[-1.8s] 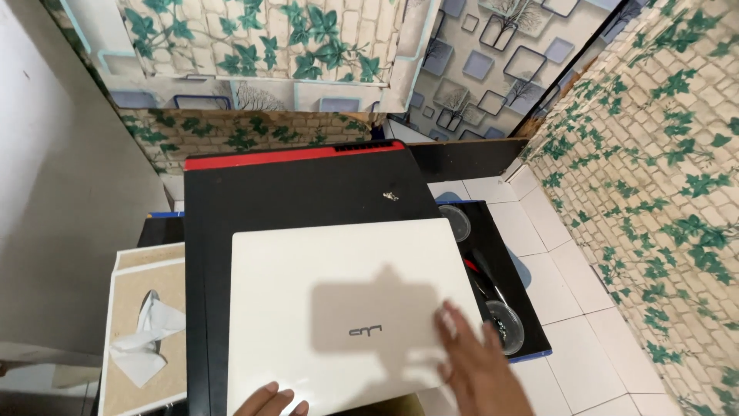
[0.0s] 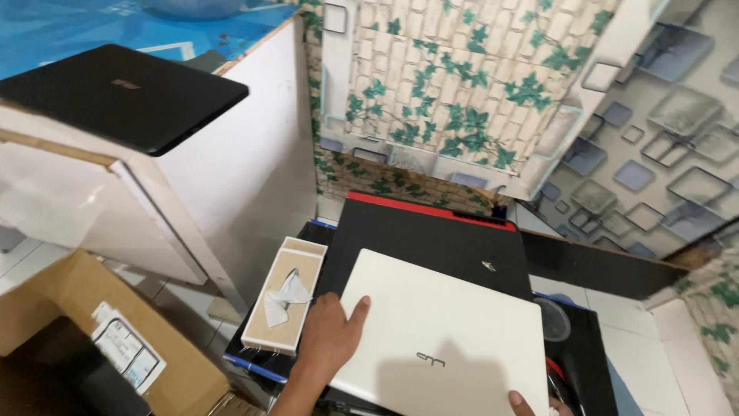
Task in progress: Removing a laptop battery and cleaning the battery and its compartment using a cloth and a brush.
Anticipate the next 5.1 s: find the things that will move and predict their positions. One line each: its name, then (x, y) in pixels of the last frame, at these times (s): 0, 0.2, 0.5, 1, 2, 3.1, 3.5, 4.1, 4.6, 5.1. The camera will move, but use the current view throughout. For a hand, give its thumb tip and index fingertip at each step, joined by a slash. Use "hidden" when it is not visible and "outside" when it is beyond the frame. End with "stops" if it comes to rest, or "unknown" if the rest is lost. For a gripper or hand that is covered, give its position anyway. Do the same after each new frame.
white laptop with black underside: (439, 341) (455, 336) (517, 321) (439, 346) (471, 341) (464, 337) (466, 339) (454, 334) stops
long black laptop battery: hidden hidden hidden (344, 341) (404, 322) (401, 323) (402, 325) (398, 331) stops
left hand: (366, 298)/(341, 310) (360, 289)/(351, 300) (343, 271)/(353, 234) (315, 251)/(332, 243) (429, 238)/(422, 234) (420, 239)/(421, 234) (414, 241)/(430, 233) (429, 277)/(427, 252) (428, 302)/(424, 261) (424, 295)/(423, 259)

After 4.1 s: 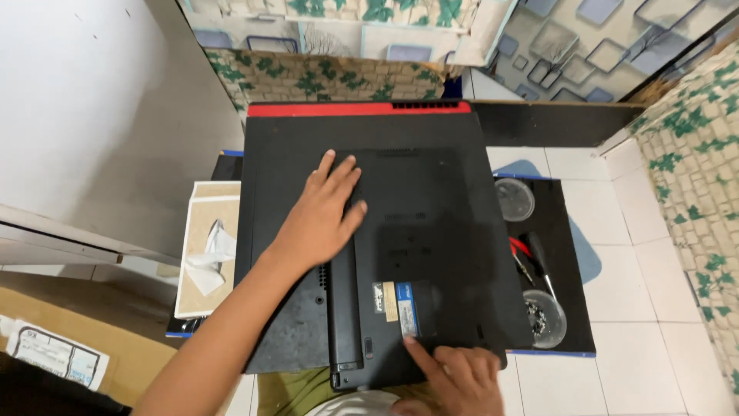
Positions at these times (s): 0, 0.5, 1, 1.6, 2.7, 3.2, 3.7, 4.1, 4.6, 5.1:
left hand: (364, 205)/(359, 171) (369, 234)/(357, 184) (363, 229)/(354, 182) (364, 221)/(348, 173) (343, 197)/(344, 170) (357, 257)/(315, 215) (357, 256)/(315, 213) (358, 263)/(314, 215) (355, 267)/(314, 217) (352, 267)/(315, 217)
right hand: (390, 403)/(412, 340) (351, 393)/(371, 336) (363, 380)/(369, 343) (359, 384)/(369, 336) (354, 386)/(369, 335) (356, 385)/(371, 337) (356, 386)/(372, 335) (411, 291)/(386, 272) (368, 185)/(355, 188) (347, 208)/(351, 188)

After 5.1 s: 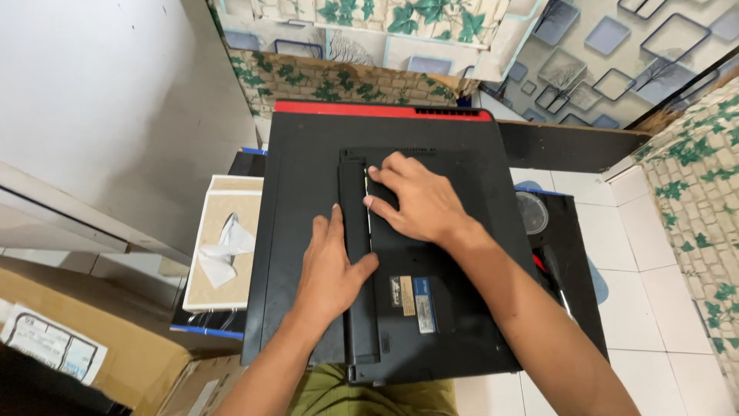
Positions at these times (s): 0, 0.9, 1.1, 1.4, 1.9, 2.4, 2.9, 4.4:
left hand: (372, 258)/(335, 208) (386, 327)/(374, 245) (389, 334)/(375, 245) (386, 352)/(377, 244) (386, 359)/(389, 267) (379, 365)/(397, 271) (382, 364)/(400, 269) (379, 269)/(335, 239)
right hand: (369, 200)/(374, 181) (369, 201)/(372, 173) (369, 204)/(373, 173) (367, 206)/(371, 171) (366, 209)/(373, 175) (366, 211)/(374, 174) (366, 211)/(375, 172) (364, 253)/(373, 175)

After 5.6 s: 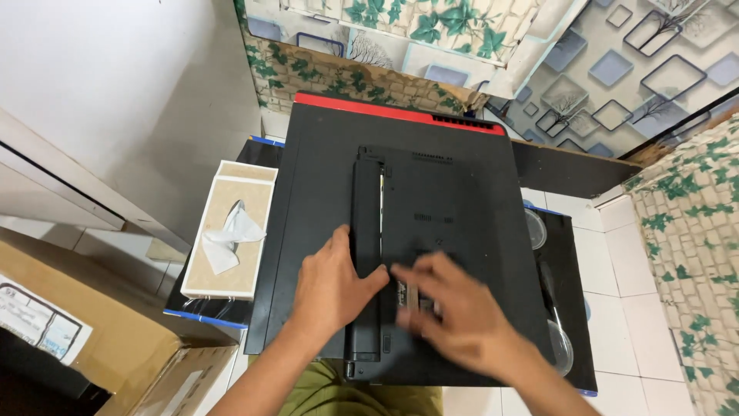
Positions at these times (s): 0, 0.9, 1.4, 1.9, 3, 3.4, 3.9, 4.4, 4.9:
long black laptop battery: (366, 254) (364, 254) (364, 251) (365, 250) (381, 241) (379, 238) (391, 237) (396, 231) (387, 236)
small crumpled white tissue: hidden hidden hidden hidden (451, 358) (450, 362) (509, 333) (516, 306) hidden
left hand: (384, 267)/(345, 230) (380, 265)/(348, 236) (379, 266)/(348, 235) (384, 268)/(344, 229) (391, 347)/(404, 250) (385, 347)/(401, 268) (384, 194)/(374, 164) (417, 202)/(395, 161) (409, 200)/(387, 157)
right hand: (401, 313)/(395, 268) (397, 351)/(389, 343) (399, 394)/(390, 369) (405, 386)/(394, 369) (421, 353)/(415, 328) (417, 358)/(415, 332) (495, 309)/(480, 298) (494, 287)/(522, 267) (449, 330)/(437, 314)

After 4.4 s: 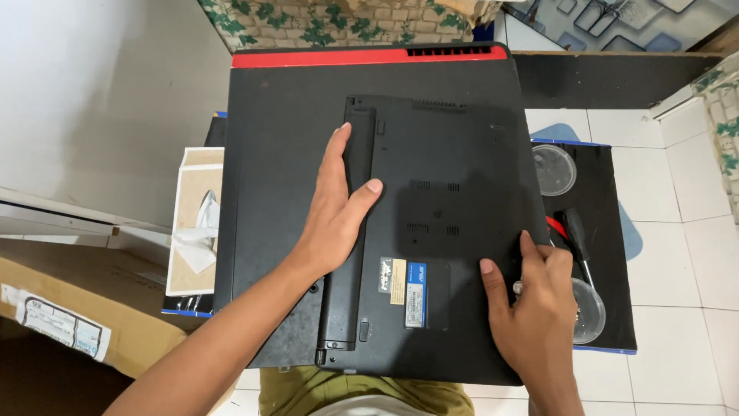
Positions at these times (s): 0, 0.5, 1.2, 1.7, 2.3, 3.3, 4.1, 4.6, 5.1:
left hand: (372, 182)/(346, 129) (372, 176)/(343, 122) (366, 181)/(346, 123) (380, 280)/(316, 184) (359, 339)/(319, 265) (352, 317)/(321, 260) (348, 285)/(315, 219) (348, 274)/(314, 209) (367, 172)/(332, 135)
right hand: (490, 267)/(528, 235) (421, 337)/(407, 317) (379, 382)/(369, 330) (382, 385)/(370, 331) (379, 383)/(368, 329) (373, 381)/(365, 326) (375, 380)/(365, 326) (414, 287)/(392, 255) (389, 136)/(382, 126)

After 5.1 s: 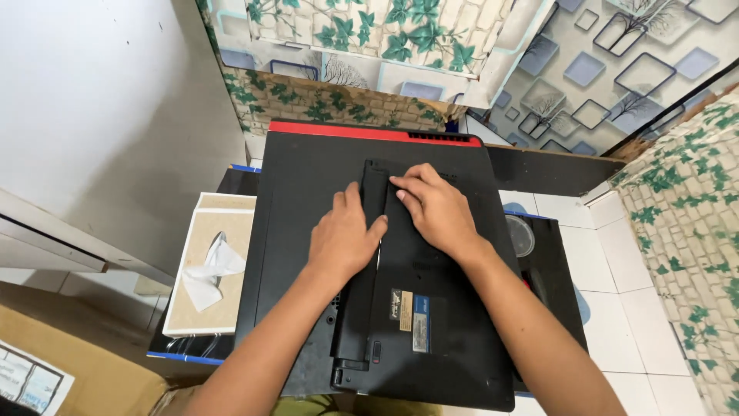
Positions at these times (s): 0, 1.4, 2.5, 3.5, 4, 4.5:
long black laptop battery: (363, 263) (356, 263) (330, 252) (346, 275) (344, 280) (324, 260)
small crumpled white tissue: hidden hidden hidden (373, 202) (366, 216) (390, 207)
left hand: (384, 218)/(354, 188) (375, 217)/(347, 194) (337, 186)/(369, 197) (347, 192)/(385, 196) (348, 193)/(381, 198) (320, 178)/(342, 184)
right hand: (400, 192)/(394, 185) (397, 194)/(396, 198) (427, 173)/(416, 185) (392, 218)/(374, 214) (377, 232)/(363, 235) (397, 211)/(395, 204)

